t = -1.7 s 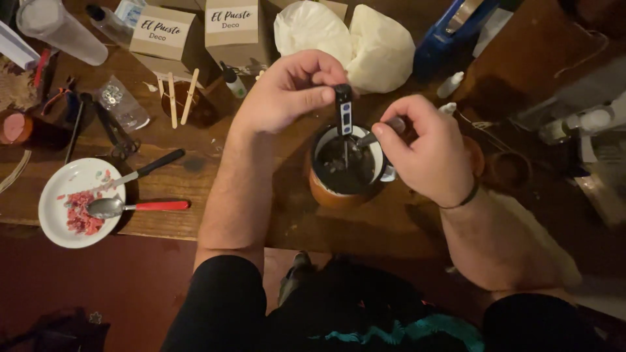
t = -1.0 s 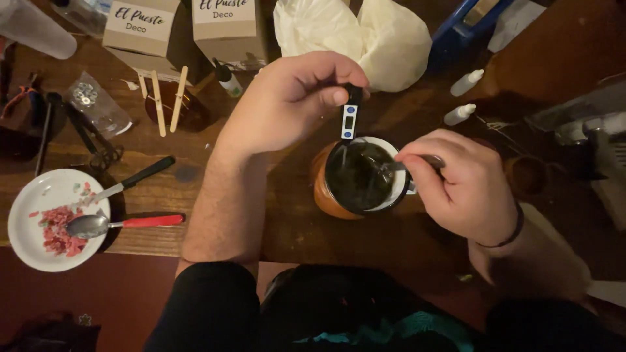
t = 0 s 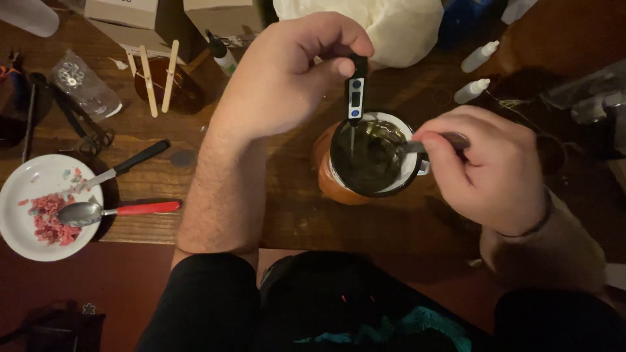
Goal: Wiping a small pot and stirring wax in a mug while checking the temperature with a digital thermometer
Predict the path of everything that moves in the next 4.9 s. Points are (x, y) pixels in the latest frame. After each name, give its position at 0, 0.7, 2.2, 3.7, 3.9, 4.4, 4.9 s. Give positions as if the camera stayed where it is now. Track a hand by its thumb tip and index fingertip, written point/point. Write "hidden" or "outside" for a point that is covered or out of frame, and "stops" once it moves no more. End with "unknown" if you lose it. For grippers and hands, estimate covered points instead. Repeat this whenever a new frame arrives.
all-metal spoon: (414, 148) (404, 160) (412, 161) (405, 174) (402, 172) (410, 156) (409, 153)
right hand: (427, 129)/(418, 139) (415, 142)/(401, 152) (422, 138)/(410, 152) (410, 162)/(402, 165) (412, 158)/(404, 162) (420, 141)/(411, 147) (419, 139)/(412, 145)

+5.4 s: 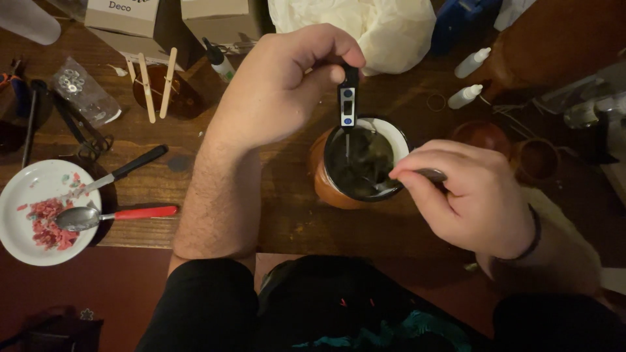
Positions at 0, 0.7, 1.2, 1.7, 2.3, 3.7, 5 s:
all-metal spoon: (395, 182) (394, 157) (391, 152) (392, 155) (406, 150) (422, 141) (404, 161)
left hand: (333, 71)/(357, 67) (331, 73)/(356, 71) (330, 73)/(355, 70) (333, 71)/(355, 68) (332, 70)/(356, 67) (347, 71)/(363, 64) (332, 69)/(356, 64)
right hand: (404, 166)/(396, 171) (404, 140)/(394, 149) (404, 133)/(394, 143) (405, 134)/(393, 145) (422, 129)/(410, 140) (440, 124)/(429, 135) (418, 139)/(406, 152)

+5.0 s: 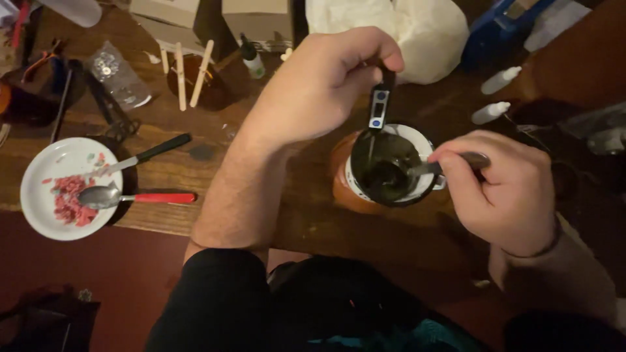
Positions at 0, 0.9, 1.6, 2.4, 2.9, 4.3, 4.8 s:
digital probe thermometer: (379, 110) (380, 111) (379, 111) (377, 114) (377, 114) (354, 99) (369, 107)
all-metal spoon: (430, 168) (429, 166) (421, 181) (422, 167) (437, 183) (442, 167) (456, 180)
left hand: (371, 72)/(395, 70) (370, 74)/(392, 75) (371, 73)/(393, 74) (366, 76)/(393, 76) (364, 77)/(390, 77) (340, 57)/(367, 56) (361, 71)/(386, 71)
right hand: (447, 148)/(434, 160) (441, 149)/(433, 156) (435, 164)/(425, 171) (446, 171)/(428, 182) (452, 172)/(445, 175) (478, 153)/(470, 158) (507, 188)/(494, 187)

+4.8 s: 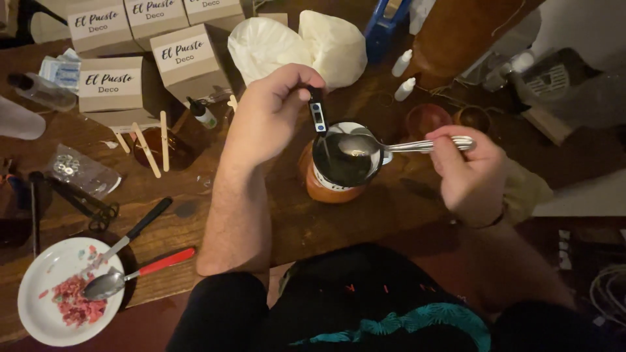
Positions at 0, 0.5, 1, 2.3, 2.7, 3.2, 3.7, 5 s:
all-metal spoon: (403, 147) (382, 153) (367, 168) (376, 156) (370, 168) (374, 149) (376, 148) (361, 150)
right hand: (438, 138)/(430, 141) (396, 143)/(390, 144) (377, 160)/(374, 161) (386, 151)/(382, 151) (377, 160)/(374, 159) (382, 141)/(378, 142) (385, 137)/(381, 138) (367, 136)/(363, 139)

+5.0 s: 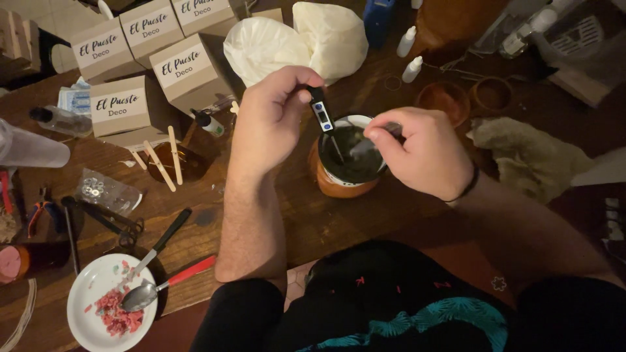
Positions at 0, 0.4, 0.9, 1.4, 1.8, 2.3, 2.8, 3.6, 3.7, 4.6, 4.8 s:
all-metal spoon: (369, 144) (373, 129) (377, 128) (375, 128) (381, 133) (382, 131) (381, 131) (366, 150) (366, 156) (366, 159) (378, 137)
right hand: (373, 128)/(370, 131) (383, 116)/(378, 120) (386, 113)/(381, 116) (380, 115)/(379, 112) (384, 116)/(381, 115) (388, 114)/(383, 119) (386, 115)/(381, 119) (368, 135)/(366, 138) (367, 140)/(365, 143) (369, 144)/(366, 147) (382, 125)/(377, 129)

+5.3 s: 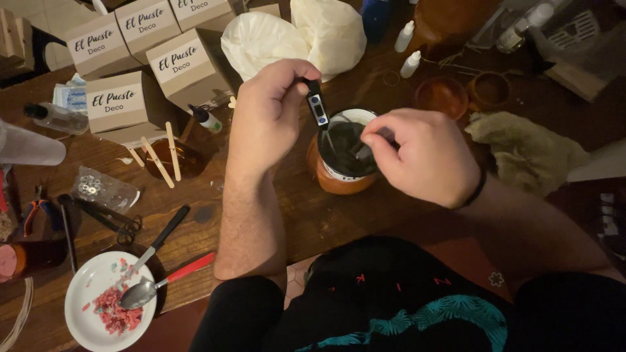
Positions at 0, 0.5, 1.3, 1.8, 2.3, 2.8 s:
all-metal spoon: (367, 150) (378, 126) (379, 128) (365, 158) (377, 129) (372, 143)
right hand: (370, 134)/(368, 136) (387, 111)/(382, 116) (381, 117)/(378, 120) (368, 143)/(364, 144) (380, 118)/(377, 122) (374, 131)/(372, 132)

